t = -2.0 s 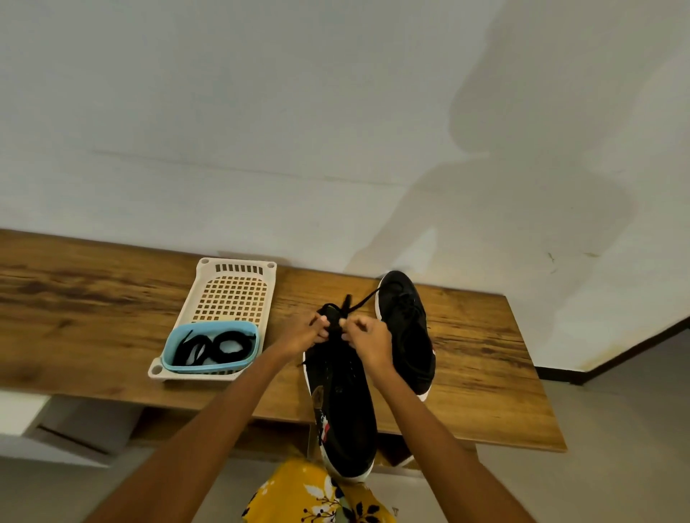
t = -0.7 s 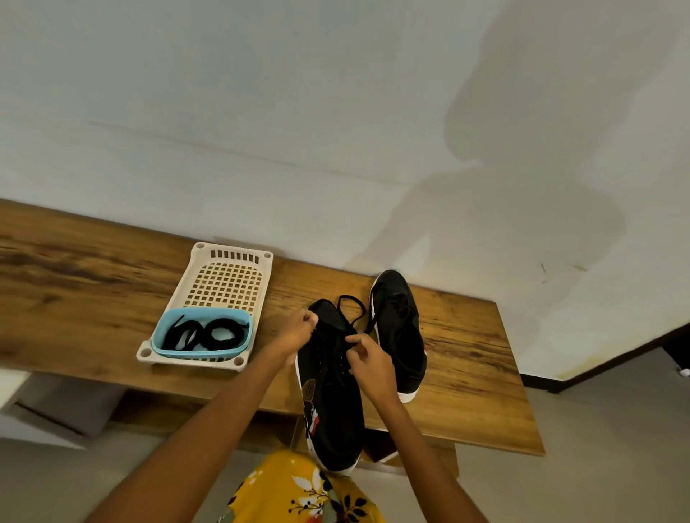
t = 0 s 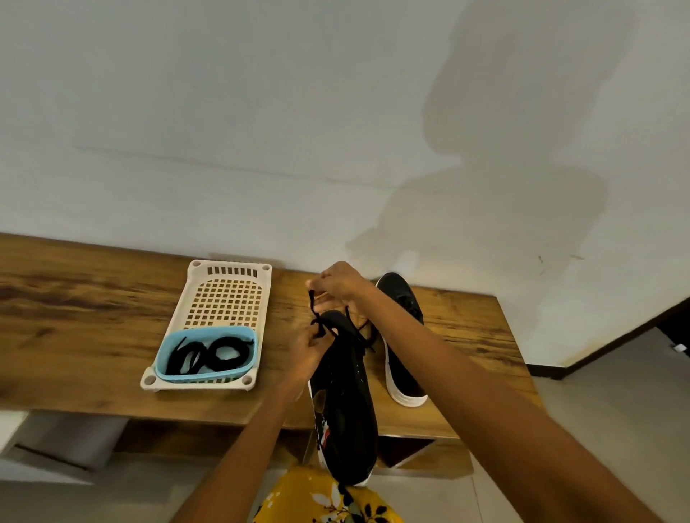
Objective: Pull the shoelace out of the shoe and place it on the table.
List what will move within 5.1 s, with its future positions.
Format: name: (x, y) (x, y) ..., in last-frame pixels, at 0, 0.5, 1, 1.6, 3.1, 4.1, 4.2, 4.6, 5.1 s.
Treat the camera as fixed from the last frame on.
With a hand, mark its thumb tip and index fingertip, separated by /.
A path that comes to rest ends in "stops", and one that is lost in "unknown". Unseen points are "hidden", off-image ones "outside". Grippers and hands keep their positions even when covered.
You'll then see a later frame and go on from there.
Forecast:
black shoelace: (329, 321) (337, 320) (337, 296) (337, 309) (355, 311) (371, 321) (380, 310) (367, 318) (367, 313)
left hand: (332, 332)/(337, 327) (326, 317)/(333, 321) (353, 331)/(361, 337) (331, 311)/(341, 316) (326, 350)/(333, 338) (334, 336)/(330, 346) (336, 346)/(331, 354) (340, 332)/(336, 332) (318, 364)/(326, 354)
right hand: (307, 285)/(311, 290) (329, 346)/(338, 352) (328, 228)/(327, 233) (335, 289)/(343, 303) (373, 315)/(367, 328) (385, 293)/(376, 296) (423, 259)/(416, 256) (337, 344)/(332, 336) (349, 326)/(342, 332)

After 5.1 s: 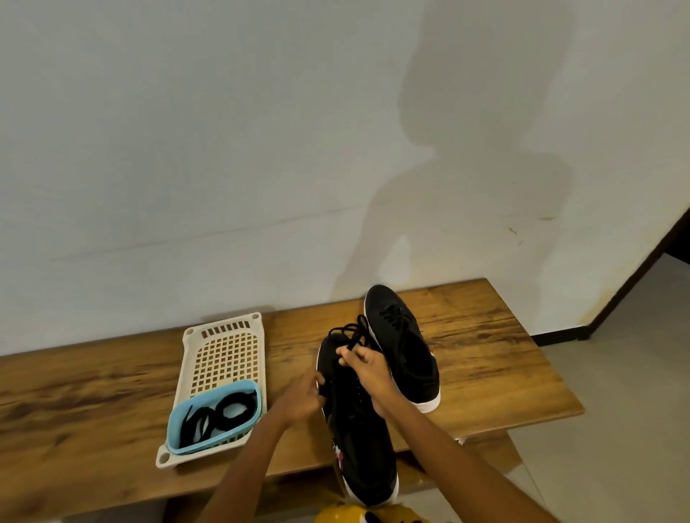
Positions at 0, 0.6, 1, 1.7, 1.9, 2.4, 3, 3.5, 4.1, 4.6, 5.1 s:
black sneaker with white sole: (358, 423) (350, 420) (343, 427) (344, 432) (342, 428) (341, 427) (340, 433) (339, 431) (340, 431) (340, 436) (341, 429)
black shoelace: (351, 334) (361, 337) (350, 345) (345, 344) (340, 350) (347, 317) (323, 355) (331, 340) (340, 307) (324, 341) (336, 288)
left hand: (320, 397)/(326, 385) (318, 386)/(324, 365) (319, 382)/(315, 372) (320, 347)/(323, 347) (307, 358)/(314, 360) (324, 369)/(329, 358) (277, 316)/(292, 333) (293, 357)/(298, 359) (328, 338)/(329, 347) (326, 301)/(345, 305) (327, 371)/(319, 356)
right hand: (338, 352)/(333, 360) (377, 299)/(368, 300) (364, 326)/(360, 334) (339, 373)/(329, 367) (337, 363)/(340, 371) (384, 200)/(379, 204) (320, 372)/(336, 392) (320, 287)/(321, 294) (351, 243)/(342, 242) (315, 371)/(320, 380) (337, 243)/(331, 247)

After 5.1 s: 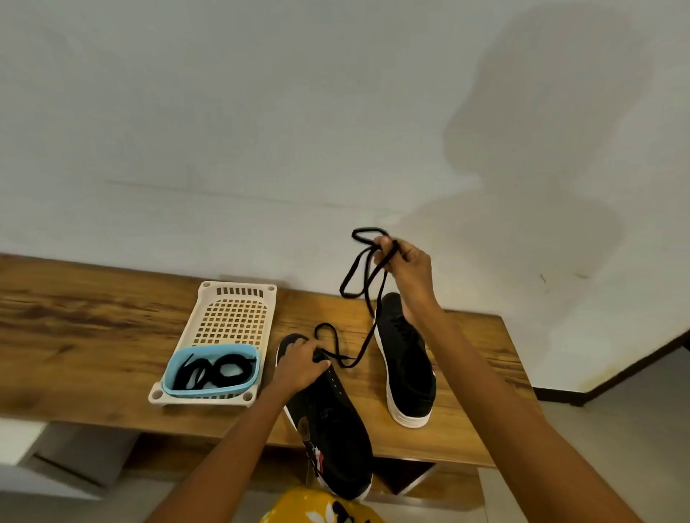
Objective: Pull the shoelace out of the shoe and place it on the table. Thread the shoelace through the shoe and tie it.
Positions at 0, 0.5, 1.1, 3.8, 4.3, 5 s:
black sneaker with white sole: (326, 418) (325, 419) (313, 377) (313, 370) stops
black shoelace: (367, 283) (344, 370) (348, 355) (588, 433) (532, 384) (491, 348)
left hand: (329, 360)/(325, 343) (319, 393)/(289, 383) (294, 346)/(299, 337) (539, 327)/(559, 360) unknown
right hand: (380, 240)/(373, 242) (326, 402)/(337, 401) (336, 341)/(334, 346) unknown

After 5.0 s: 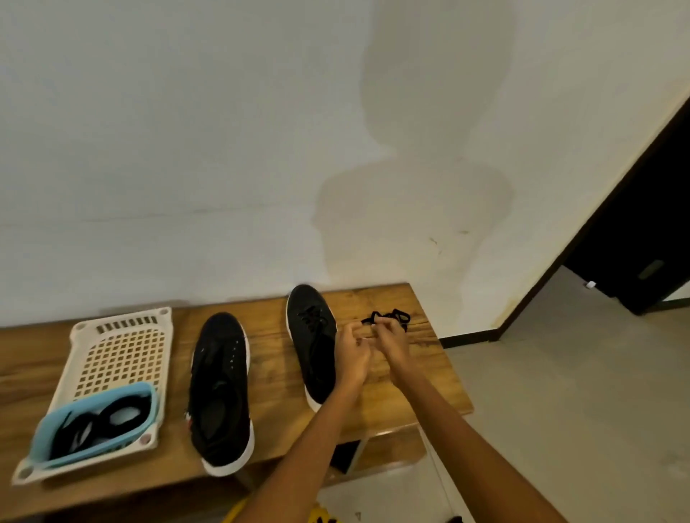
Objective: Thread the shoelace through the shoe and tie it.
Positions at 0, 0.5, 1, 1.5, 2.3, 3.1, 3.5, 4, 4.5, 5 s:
black sneaker with white sole: (313, 345) (312, 352) (298, 407) (299, 413) (299, 414) (298, 416) (299, 412) (297, 419) stops
black shoelace: (312, 318) (312, 318) (312, 318) (301, 375) (287, 321) (338, 322) (323, 370) (314, 366) (319, 354) (293, 369)
left hand: (363, 337)/(364, 324) (308, 365)/(294, 344) (292, 428)/(281, 407) (300, 380)/(300, 382) (261, 292)/(284, 296) (302, 383)/(304, 387) (307, 385)/(306, 384) (310, 366)/(313, 385) (250, 325)/(259, 337) (285, 387)/(272, 371)
right hand: (373, 326)/(370, 324) (330, 360)/(332, 344) (320, 429)/(324, 405) (307, 408)/(309, 374) (294, 388)/(299, 390) (327, 319)/(317, 326) (324, 388)/(325, 381) (306, 388)/(302, 394) (360, 309)/(354, 316) (305, 397)/(301, 382)

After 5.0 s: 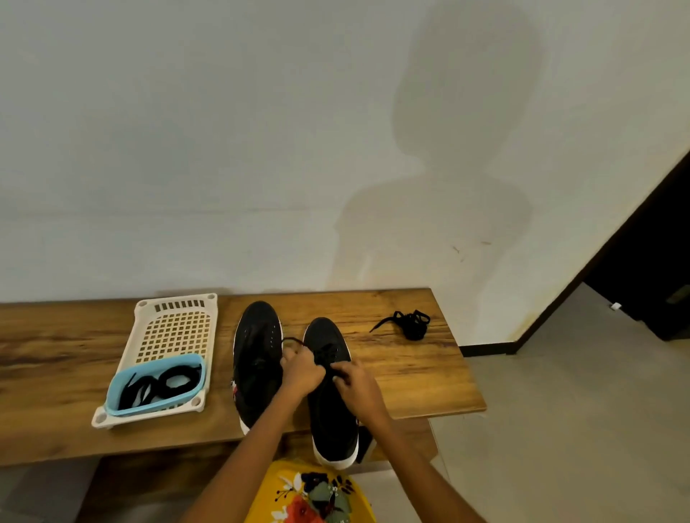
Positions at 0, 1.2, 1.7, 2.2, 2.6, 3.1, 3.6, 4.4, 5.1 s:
black shoelace: (321, 356) (348, 338) (335, 363) (336, 361) (331, 354) (329, 331) (332, 355) (365, 338) (377, 331)
left hand: (318, 366)/(306, 352) (307, 318)/(300, 317) (328, 376)/(324, 354) (313, 349)/(314, 354) (318, 337)/(329, 346) (337, 365)/(333, 355) (319, 370)/(316, 360) (323, 375)/(328, 358) (338, 361)/(336, 359)
right hand: (334, 376)/(331, 364) (370, 326)/(363, 333) (348, 382)/(357, 361) (354, 386)/(352, 372) (331, 365)/(332, 361) (326, 278)/(323, 281) (333, 381)/(332, 356) (387, 304)/(383, 299) (393, 279)/(392, 276)

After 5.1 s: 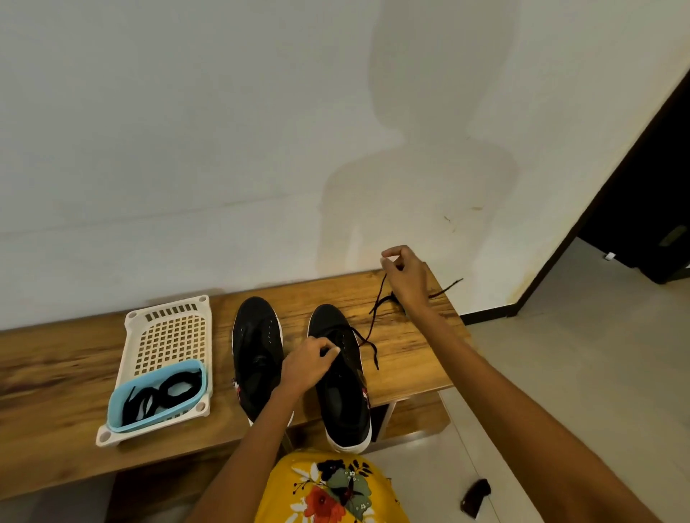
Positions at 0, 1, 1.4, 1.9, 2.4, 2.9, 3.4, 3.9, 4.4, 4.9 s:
black shoelace: (375, 313) (350, 340) (351, 338) (340, 324) (346, 323) (347, 332) (348, 341) (324, 296) (323, 296) (341, 338)
left hand: (339, 347)/(338, 346) (334, 341)/(328, 341) (346, 328)/(348, 329) (331, 302)/(338, 319) (339, 314)/(342, 317) (335, 341)/(336, 334) (330, 341)/(332, 343) (308, 293)/(311, 295) (338, 356)/(307, 328) (310, 356)/(309, 344)
right hand: (385, 258)/(383, 255) (351, 361)/(347, 356) (344, 360)/(335, 352) (330, 331)/(344, 346) (347, 326)/(344, 321) (330, 370)/(333, 355) (350, 358)/(356, 353) (327, 315)/(338, 331) (334, 257)/(328, 255) (326, 360)/(325, 342)

